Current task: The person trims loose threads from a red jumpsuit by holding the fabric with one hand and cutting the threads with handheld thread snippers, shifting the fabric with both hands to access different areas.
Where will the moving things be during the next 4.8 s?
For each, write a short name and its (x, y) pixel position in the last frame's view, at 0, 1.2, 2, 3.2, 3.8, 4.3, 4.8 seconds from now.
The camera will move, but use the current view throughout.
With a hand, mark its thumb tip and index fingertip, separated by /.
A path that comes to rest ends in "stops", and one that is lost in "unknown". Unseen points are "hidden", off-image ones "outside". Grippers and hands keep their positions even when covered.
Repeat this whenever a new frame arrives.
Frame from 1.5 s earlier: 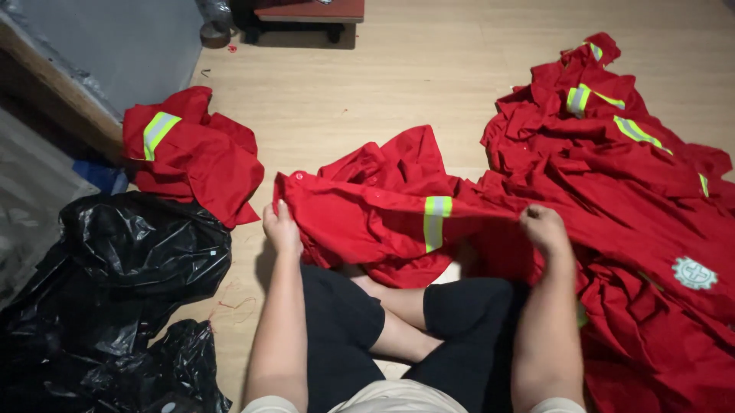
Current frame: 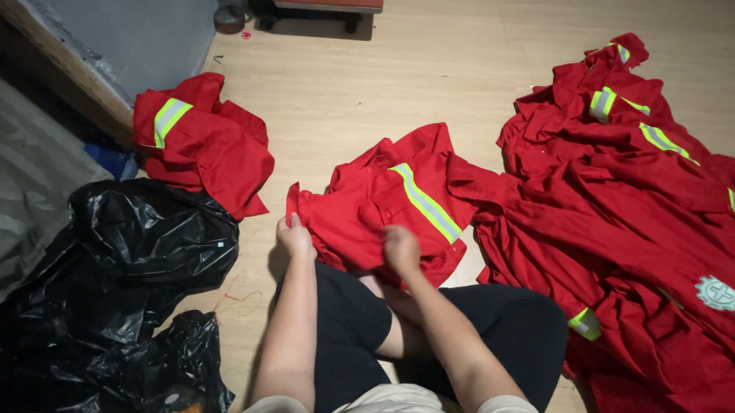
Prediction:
left hand: (295, 212)/(294, 211) (327, 209)/(325, 211) (389, 259)/(397, 231) (326, 219)/(320, 212) (488, 269)/(471, 229) (429, 236)/(429, 234) (393, 235)/(405, 226)
right hand: (387, 236)/(383, 231) (468, 219)/(473, 203) (464, 283)/(458, 272) (528, 228)/(537, 212) (526, 228)/(527, 210) (490, 217)/(491, 209) (466, 232)/(475, 232)

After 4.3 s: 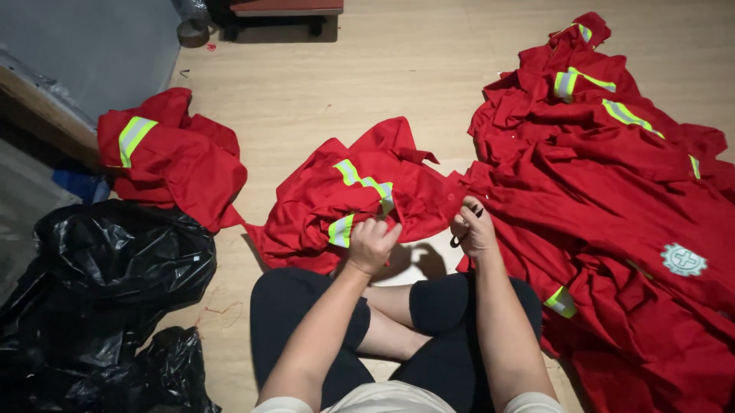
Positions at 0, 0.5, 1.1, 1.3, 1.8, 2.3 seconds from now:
black thread snippers: (466, 226) (456, 229) (450, 233) (450, 233) (442, 235) (419, 240)
left hand: (399, 232)/(399, 230) (364, 235)/(375, 224) (359, 242)/(368, 227) (371, 251)/(374, 218) (409, 250)/(406, 237) (394, 242)/(393, 237)
right hand: (459, 208)/(460, 199) (438, 224)/(446, 223) (434, 218)/(436, 217) (435, 215)/(436, 215) (426, 217)/(425, 213) (404, 234)/(404, 233)

